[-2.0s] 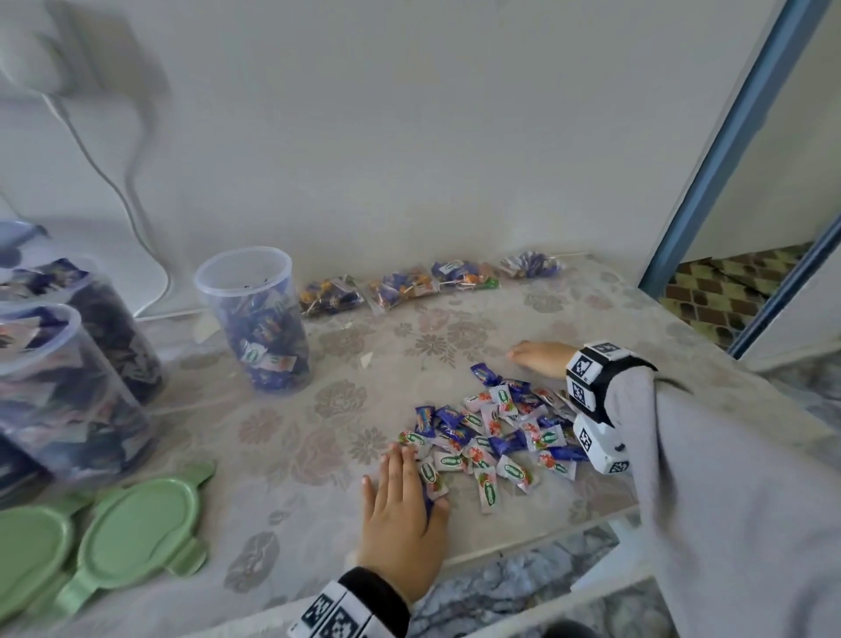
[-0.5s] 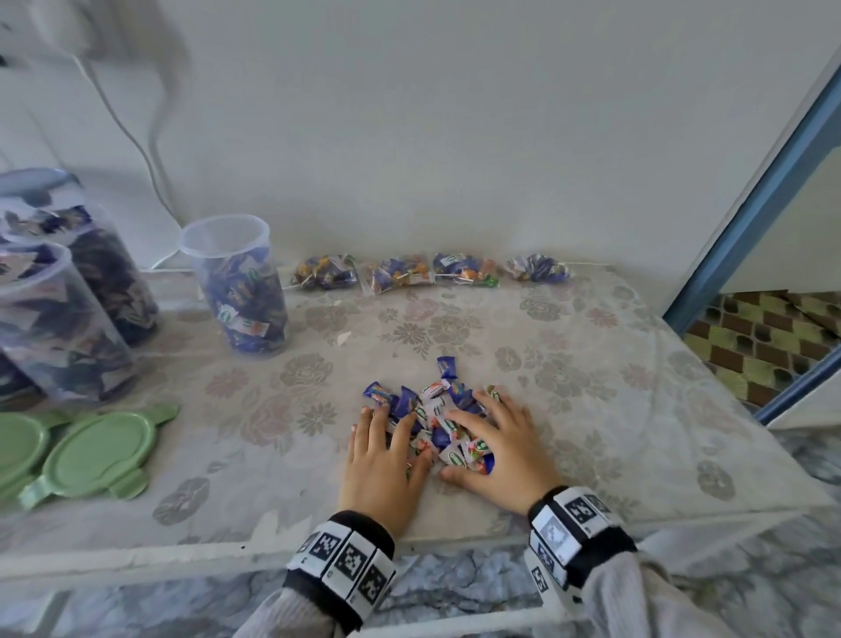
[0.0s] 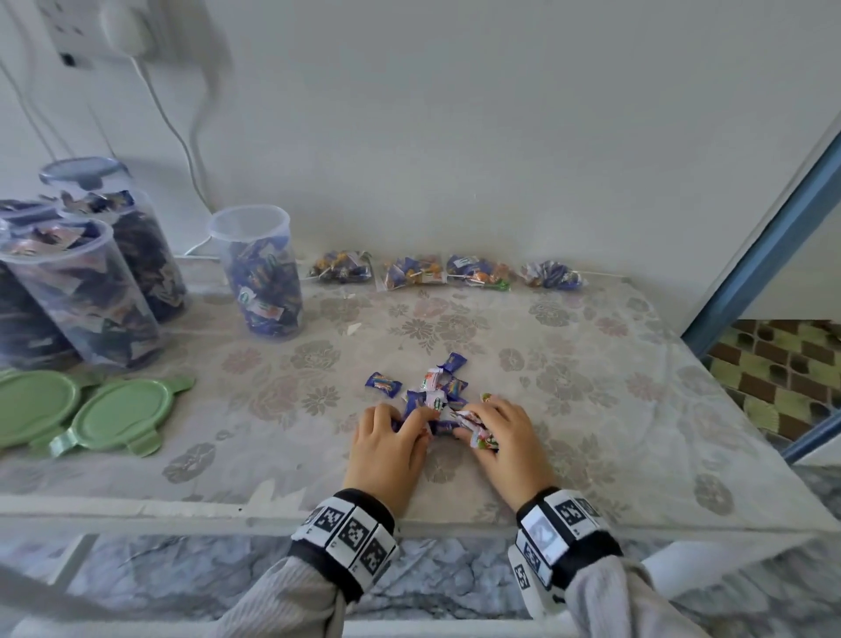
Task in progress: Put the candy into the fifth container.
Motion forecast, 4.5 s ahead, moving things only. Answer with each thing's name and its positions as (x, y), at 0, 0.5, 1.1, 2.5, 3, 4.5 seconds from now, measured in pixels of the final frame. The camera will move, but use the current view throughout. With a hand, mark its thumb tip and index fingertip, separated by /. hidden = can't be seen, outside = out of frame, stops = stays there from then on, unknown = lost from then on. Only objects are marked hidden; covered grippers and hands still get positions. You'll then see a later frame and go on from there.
pile of wrapped candies: (436, 401) (437, 404) (440, 418) (440, 418) (440, 418) (435, 440)
left hand: (427, 435)/(431, 414) (395, 416)/(392, 386) (285, 318)/(282, 307) (244, 230)/(225, 196) (246, 234)/(223, 197) (414, 460)/(380, 403)
right hand: (459, 435)/(462, 412) (507, 386)/(514, 398) (477, 353)/(481, 383) (246, 139)/(247, 164) (217, 164)/(236, 190) (471, 446)/(484, 391)

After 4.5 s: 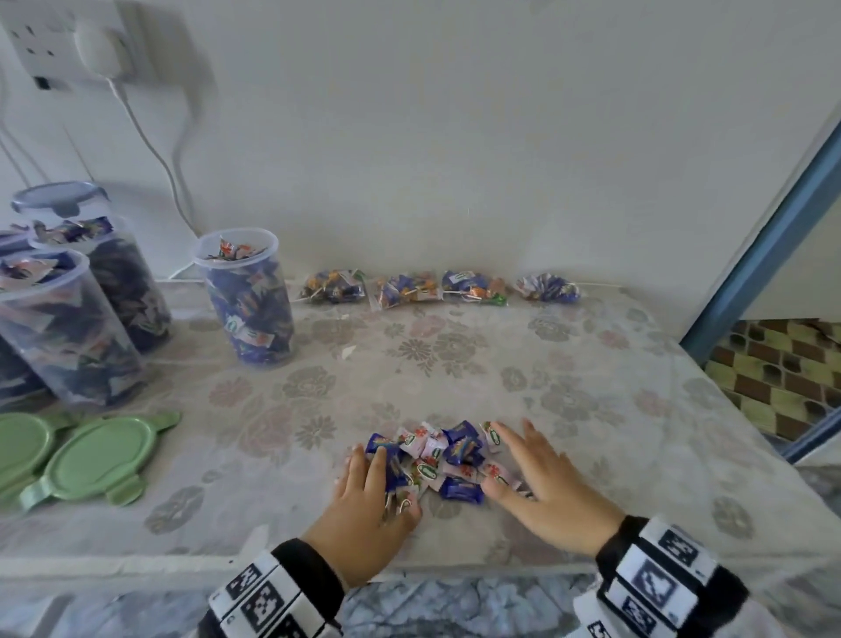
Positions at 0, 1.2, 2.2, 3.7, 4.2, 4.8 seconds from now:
pile of wrapped candies: (436, 463) (429, 458) (483, 438) (397, 350) (318, 249) (284, 261)
left hand: (419, 497)/(379, 435) (427, 470)/(407, 414) (411, 453)/(407, 448) (221, 217)/(252, 227) (164, 193)/(180, 171) (232, 275)/(213, 228)
right hand: (479, 480)/(488, 417) (429, 486)/(421, 444) (491, 440)/(489, 438) (318, 308)/(316, 323) (220, 220)/(238, 224) (205, 198)/(214, 209)

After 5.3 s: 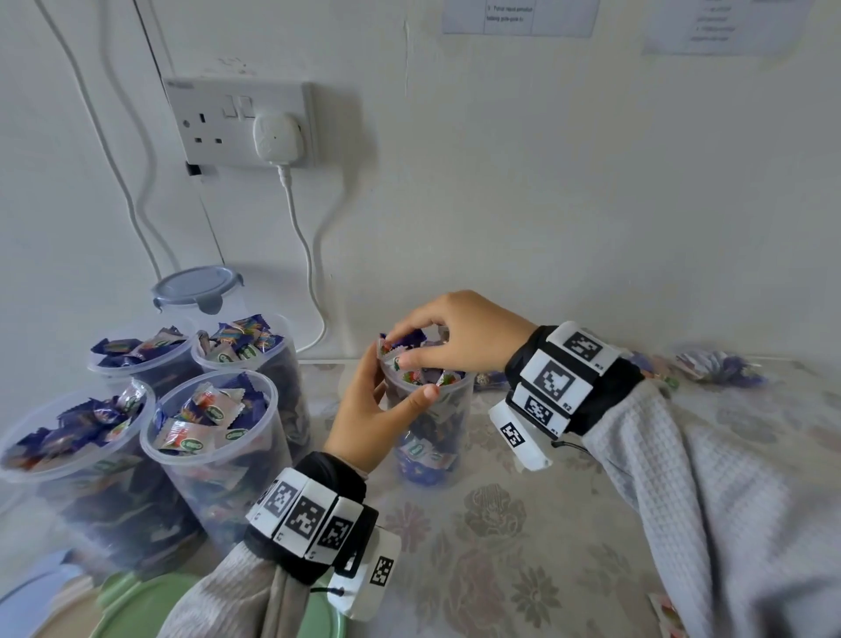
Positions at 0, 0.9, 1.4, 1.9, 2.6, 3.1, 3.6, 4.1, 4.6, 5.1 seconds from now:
pile of wrapped candies: (501, 425) (684, 620) (684, 620) (684, 611) outside outside (759, 606) (737, 546) (594, 454) (446, 324)
left hand: (443, 384)/(413, 337) (436, 388)/(399, 350) (674, 596)/(670, 550) outside/(693, 598) outside/(732, 622) outside/(687, 629) outside (623, 464)/(608, 464) (439, 318)/(425, 315) (445, 375)/(398, 325)
right hand: (397, 359)/(385, 341) (427, 339)/(412, 338) (759, 562)/(709, 535) outside outside outside outside (828, 608)/outside (632, 483)/(659, 512) (456, 318)/(465, 338)

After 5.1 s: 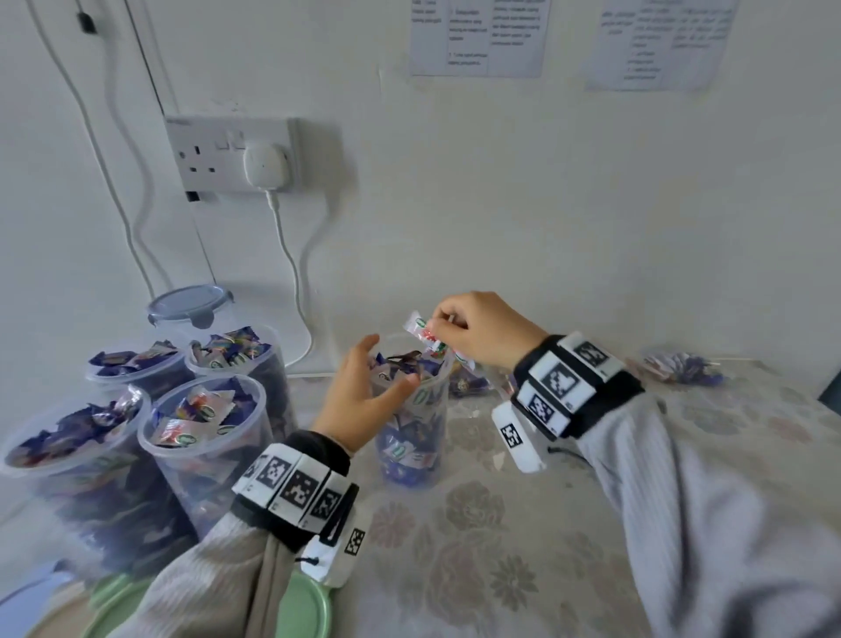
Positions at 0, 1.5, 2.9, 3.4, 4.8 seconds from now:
clear container of candy: (411, 416) (411, 407) (266, 289) (266, 312) (259, 314)
left hand: (420, 373)/(377, 330) (409, 398)/(371, 338) (233, 303)/(250, 246) (236, 325)/(249, 282) (210, 299)/(220, 268)
right hand: (428, 321)/(437, 338) (438, 373)/(419, 328) (258, 302)/(267, 257) (254, 318)/(265, 285) (262, 309)/(277, 282)

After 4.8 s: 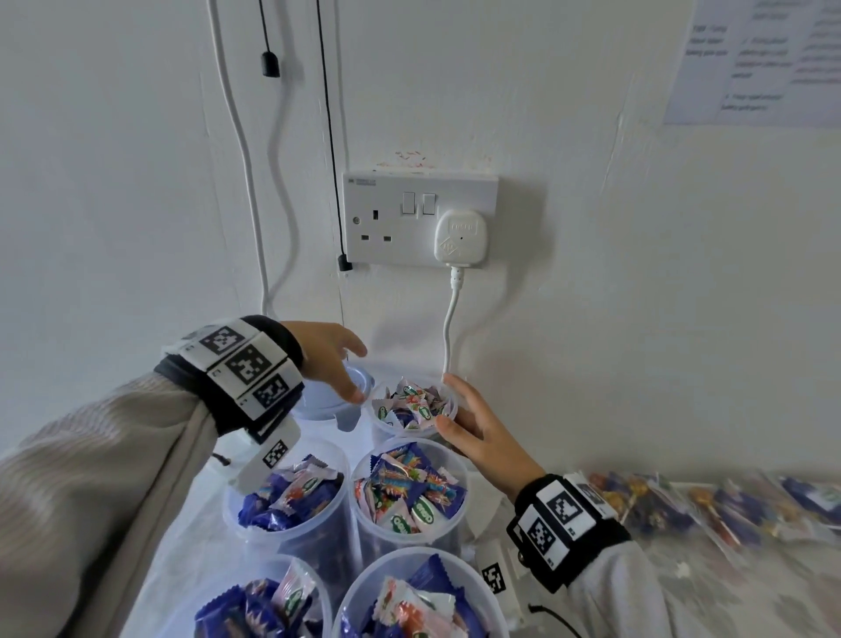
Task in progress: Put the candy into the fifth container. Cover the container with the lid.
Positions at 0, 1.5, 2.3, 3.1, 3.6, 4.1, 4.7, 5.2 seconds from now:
clear container of candy: (411, 413) hidden (425, 452) stops
empty clear plastic container: (331, 426) (467, 452) outside outside outside outside outside outside
blue lid with tabs: (328, 392) (583, 282) outside outside outside outside outside outside
left hand: (364, 399)/(366, 350) (599, 434)/(537, 191) outside outside outside outside outside outside
right hand: (431, 418)/(438, 374) (638, 307)/(586, 158) outside outside outside outside outside outside

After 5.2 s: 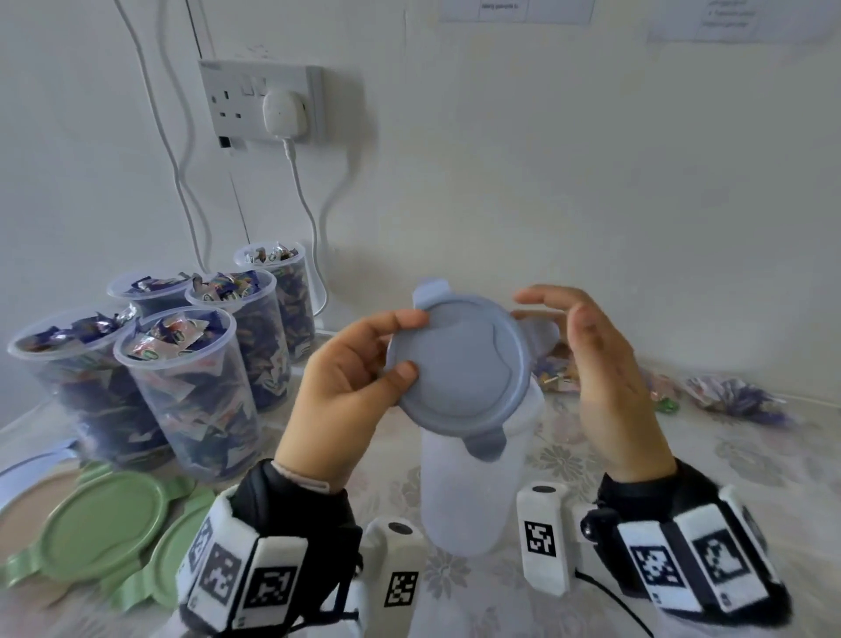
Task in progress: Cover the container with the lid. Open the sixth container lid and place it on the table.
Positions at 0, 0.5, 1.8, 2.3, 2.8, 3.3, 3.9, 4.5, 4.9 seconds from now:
blue lid with tabs: (460, 366) (315, 433) (352, 489) stops
small clear bag of lollipops: (458, 350) (458, 350) (458, 350) (442, 354) (543, 411) outside outside outside outside
left hand: (415, 372)/(425, 324) (286, 439)/(291, 397) (409, 394)/(429, 355) (414, 379)/(428, 348) (428, 399)/(440, 361) (603, 570)/(594, 602) outside (592, 608)/(583, 616) (579, 568)/(575, 594)
right hand: (574, 307)/(518, 298) (515, 368)/(475, 376) (455, 344)/(448, 328) (440, 373)/(426, 332) (529, 412)/(526, 364) outside/(596, 527) (633, 602)/outside (659, 611)/outside (697, 607)/outside

